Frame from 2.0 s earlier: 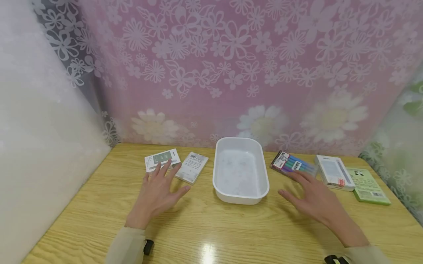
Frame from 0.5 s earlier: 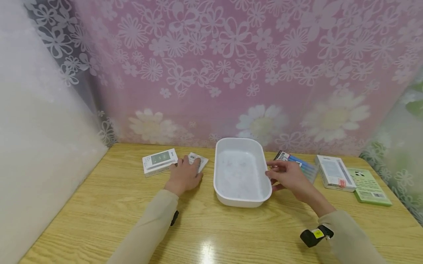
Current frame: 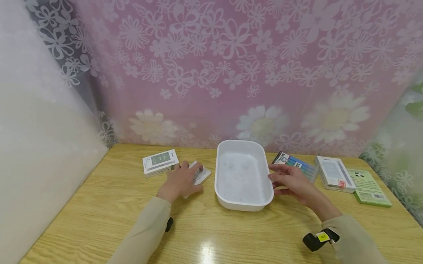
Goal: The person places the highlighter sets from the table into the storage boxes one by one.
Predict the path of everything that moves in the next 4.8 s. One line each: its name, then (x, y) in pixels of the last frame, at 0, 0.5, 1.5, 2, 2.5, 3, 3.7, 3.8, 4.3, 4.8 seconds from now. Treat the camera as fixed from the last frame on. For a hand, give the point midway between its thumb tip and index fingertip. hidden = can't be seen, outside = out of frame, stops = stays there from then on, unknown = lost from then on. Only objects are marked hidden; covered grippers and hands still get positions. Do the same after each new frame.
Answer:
flat white box with printed text and barcode: (199, 175) (191, 173) (207, 167) (224, 169) (237, 168) (242, 171) (246, 180) (246, 180) (246, 186) (246, 189)
left hand: (207, 178) (201, 175) (216, 171) (231, 175) (243, 175) (248, 176) (253, 183) (253, 183) (253, 189) (252, 191)

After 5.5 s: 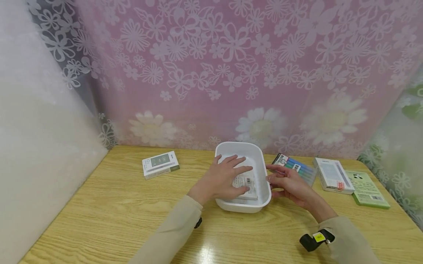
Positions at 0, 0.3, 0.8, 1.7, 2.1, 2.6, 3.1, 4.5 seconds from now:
white box with gray-green display picture: (161, 164) (161, 164) (161, 164) (161, 164) (161, 164) (167, 161) (169, 164) (179, 161)
left hand: (254, 177) (247, 172) (228, 169) (195, 163) (188, 161) (182, 163) (181, 165) (191, 164)

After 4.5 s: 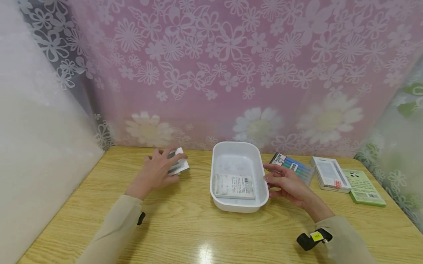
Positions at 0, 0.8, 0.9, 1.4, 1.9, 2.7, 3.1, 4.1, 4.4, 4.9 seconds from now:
white box with gray-green display picture: (175, 162) (200, 155) (203, 154) (214, 151) (222, 148) (234, 151) (238, 154) (238, 157) (238, 157) (240, 161)
left hand: (188, 164) (210, 159) (213, 158) (223, 156) (231, 154) (243, 157) (247, 160) (248, 162) (248, 161) (250, 165)

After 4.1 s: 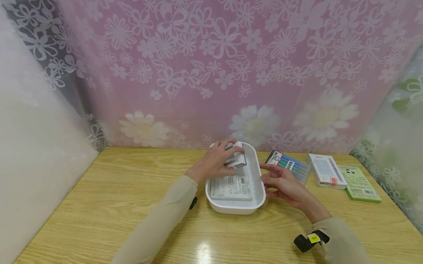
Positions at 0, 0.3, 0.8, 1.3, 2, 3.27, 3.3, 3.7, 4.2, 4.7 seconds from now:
white box with gray-green display picture: (234, 156) (234, 156) (237, 160) (238, 164) (231, 164) stops
left hand: (244, 161) (244, 160) (247, 163) (242, 169) (217, 157) (212, 166) stops

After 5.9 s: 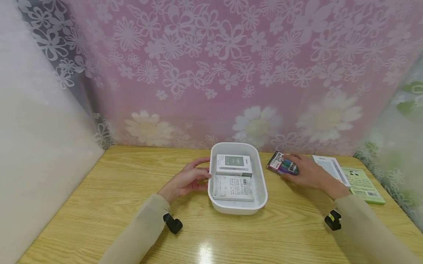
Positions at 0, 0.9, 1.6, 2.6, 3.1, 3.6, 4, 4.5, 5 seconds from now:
clear pack of colored highlighters: (286, 166) (285, 171) (285, 173) (287, 167) (282, 167) (273, 169) (260, 173) (246, 175) (238, 180)
right hand: (285, 166) (284, 173) (285, 174) (289, 171) (284, 171) (274, 173) (262, 177) (249, 181) (240, 184)

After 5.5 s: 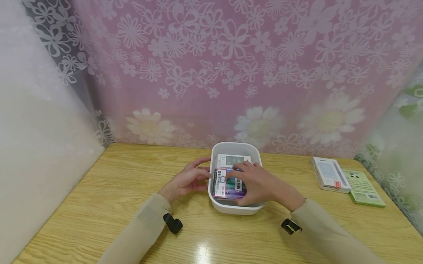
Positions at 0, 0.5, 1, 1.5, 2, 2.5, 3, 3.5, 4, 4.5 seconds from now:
right hand: (235, 189) (234, 191) (235, 192) (237, 187) (243, 179) (255, 172) (270, 168) (283, 166) (297, 165) (310, 167)

